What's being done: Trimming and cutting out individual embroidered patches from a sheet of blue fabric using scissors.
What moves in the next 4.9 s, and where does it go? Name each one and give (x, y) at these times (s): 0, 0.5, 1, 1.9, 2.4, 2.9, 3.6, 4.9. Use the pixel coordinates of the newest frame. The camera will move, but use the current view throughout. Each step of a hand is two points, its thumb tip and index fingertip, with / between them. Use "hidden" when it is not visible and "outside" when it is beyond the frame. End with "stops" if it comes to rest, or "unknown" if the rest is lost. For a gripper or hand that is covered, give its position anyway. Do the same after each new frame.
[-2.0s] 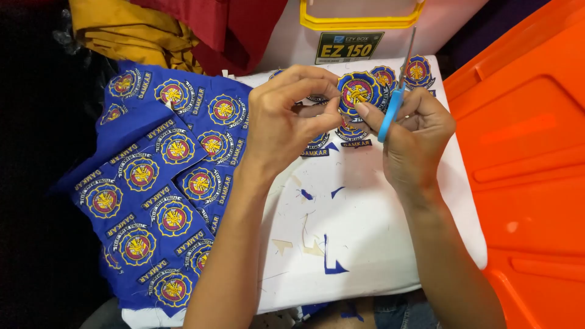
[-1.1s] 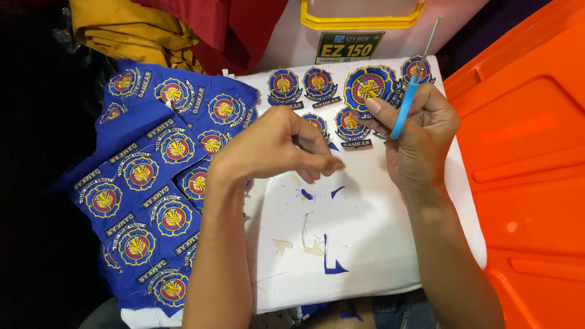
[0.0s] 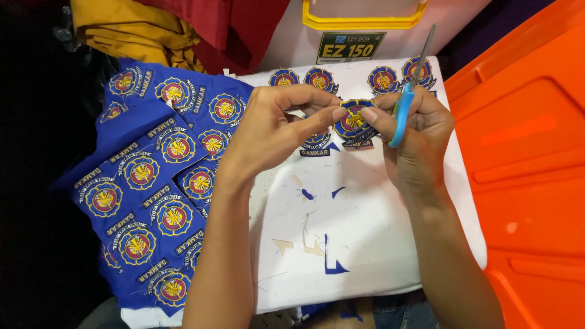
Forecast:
left hand: (342, 112)/(340, 112) (347, 102)/(345, 97) (350, 104)/(352, 98) (347, 100)/(347, 100) (346, 99)/(342, 100) (342, 98)/(341, 100) (348, 100)/(345, 97) (345, 97)/(346, 96)

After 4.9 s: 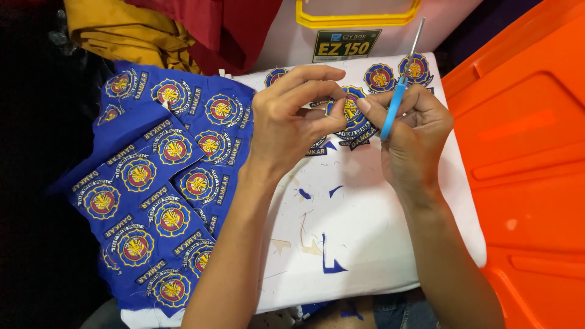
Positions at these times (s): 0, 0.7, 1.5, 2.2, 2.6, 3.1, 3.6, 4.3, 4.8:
blue-handled scissors: (402, 82) (349, 119) (347, 113) (346, 117) (346, 115) (346, 117) (401, 86) (414, 83) (399, 90)
cut-out embroidered DAMKAR patch: (351, 112) (332, 91) (327, 87) (333, 86) (334, 85) (335, 85) (340, 96) (359, 96) (347, 106)
left hand: (340, 97)/(340, 96) (313, 77)/(317, 77) (309, 72)/(312, 73) (315, 74)/(319, 71) (313, 73)/(317, 70) (314, 71)/(318, 69) (325, 77)/(327, 79) (326, 180)/(334, 181) (343, 110)/(325, 85)
right hand: (363, 103)/(399, 122) (348, 150)/(364, 167) (345, 145)/(359, 162) (346, 144)/(356, 167) (352, 141)/(360, 167) (348, 142)/(360, 167) (358, 112)/(374, 106) (371, 106)/(407, 121) (359, 116)/(401, 127)

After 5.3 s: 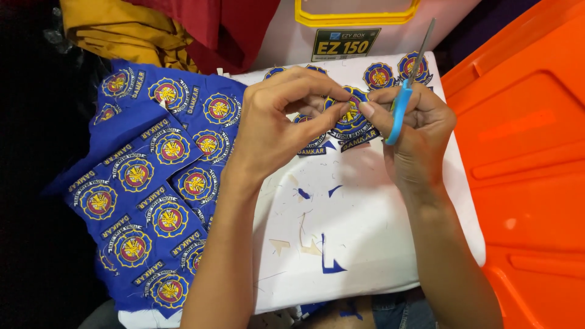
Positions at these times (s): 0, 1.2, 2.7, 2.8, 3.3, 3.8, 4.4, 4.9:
blue-handled scissors: (409, 85) (405, 87) (354, 126) (354, 126) (356, 125) (355, 123) (346, 129) (345, 128)
cut-out embroidered DAMKAR patch: (349, 113) (348, 116) (320, 98) (320, 98) (318, 98) (321, 101) (312, 107) (312, 110)
left hand: (347, 106)/(346, 99) (333, 85)/(337, 68) (319, 84)/(312, 59) (318, 84)/(314, 61) (316, 83)/(312, 59) (316, 84)/(324, 64) (306, 73)/(318, 82) (307, 75)/(313, 79)
right hand: (364, 107)/(392, 119) (363, 108)/(399, 124) (371, 162)/(361, 176) (371, 163)/(359, 177) (371, 162)/(361, 178) (375, 159)/(362, 177) (364, 166)/(356, 179) (363, 165)/(353, 181)

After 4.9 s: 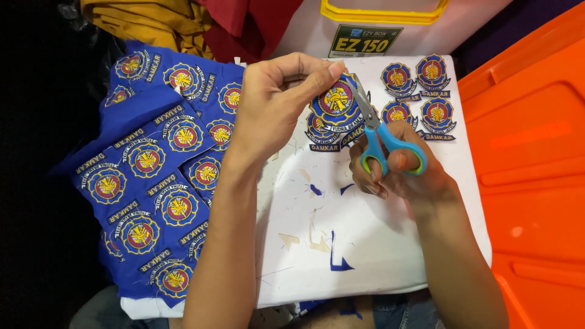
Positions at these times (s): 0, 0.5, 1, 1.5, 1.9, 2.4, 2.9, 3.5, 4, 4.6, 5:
blue-handled scissors: (374, 124) (413, 101) (429, 91) (436, 87) (432, 88) (429, 89) (422, 93) (373, 119) (369, 118) (370, 120) (372, 116)
cut-out embroidered DAMKAR patch: (338, 104) (345, 110) (367, 121) (379, 113) (379, 113) (378, 114) (364, 102) (347, 93) (346, 92) (355, 93) (354, 92)
left hand: (337, 69)/(341, 74) (349, 77)/(349, 88) (374, 94)/(371, 89) (383, 102)/(385, 95) (381, 103)/(379, 101) (378, 96)/(376, 96) (356, 88)/(359, 88) (344, 78)/(343, 75) (338, 75)/(339, 76) (342, 75)/(348, 72) (340, 73)/(346, 75)
right hand: (393, 162)/(376, 178) (383, 137)/(395, 144) (381, 121)/(408, 127) (388, 108)/(430, 120) (389, 107)/(429, 121) (385, 109)/(427, 122) (384, 118)/(390, 123) (368, 152)/(379, 170) (360, 153)/(377, 170) (367, 152)/(378, 171) (369, 143)/(379, 168)

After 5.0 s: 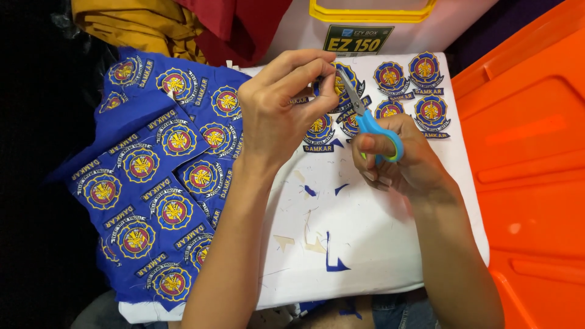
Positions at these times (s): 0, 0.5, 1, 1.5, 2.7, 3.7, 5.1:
blue-handled scissors: (362, 112) (412, 87) (404, 92) (389, 98) (362, 119) (412, 84) (411, 89)
cut-out embroidered DAMKAR patch: (343, 89) (349, 99) (363, 104) (361, 105) (346, 86) (357, 93) (350, 103)
left hand: (328, 70)/(333, 72) (335, 76)/(341, 72) (357, 90)/(359, 80) (357, 89)/(359, 91) (330, 72)/(335, 77) (342, 84)/(346, 87) (339, 92)/(334, 96)
right hand: (359, 140)/(371, 164) (370, 113)/(386, 123) (368, 106)/(405, 129) (366, 107)/(404, 134) (348, 156)/(384, 165) (369, 107)/(410, 127) (377, 120)/(384, 132)

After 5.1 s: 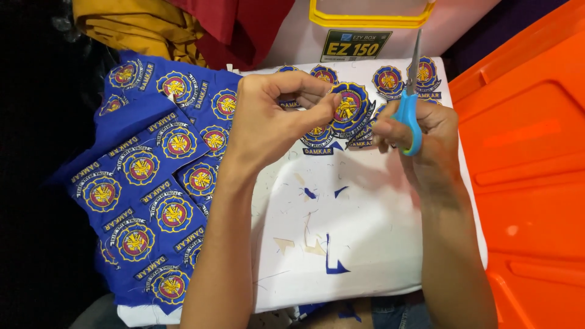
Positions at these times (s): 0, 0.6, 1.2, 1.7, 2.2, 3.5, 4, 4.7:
blue-handled scissors: (409, 94) (368, 140) (370, 137) (405, 102) (407, 100) (430, 91) (439, 88) (439, 87)
cut-out embroidered DAMKAR patch: (349, 108) (335, 106) (334, 110) (341, 116) (351, 130) (377, 113) stops
left hand: (339, 96)/(333, 101) (328, 92)/(323, 97) (327, 94)/(323, 94) (332, 100)/(328, 102) (351, 115)/(348, 120) (373, 109)/(376, 97) (370, 110)/(379, 105) (371, 112)/(385, 95)
right hand: (376, 124)/(383, 136) (373, 187)/(377, 189) (383, 181)/(373, 185) (373, 136)/(387, 142) (363, 125)/(377, 117) (382, 111)/(419, 127) (389, 106)/(406, 113) (390, 105)/(409, 115)

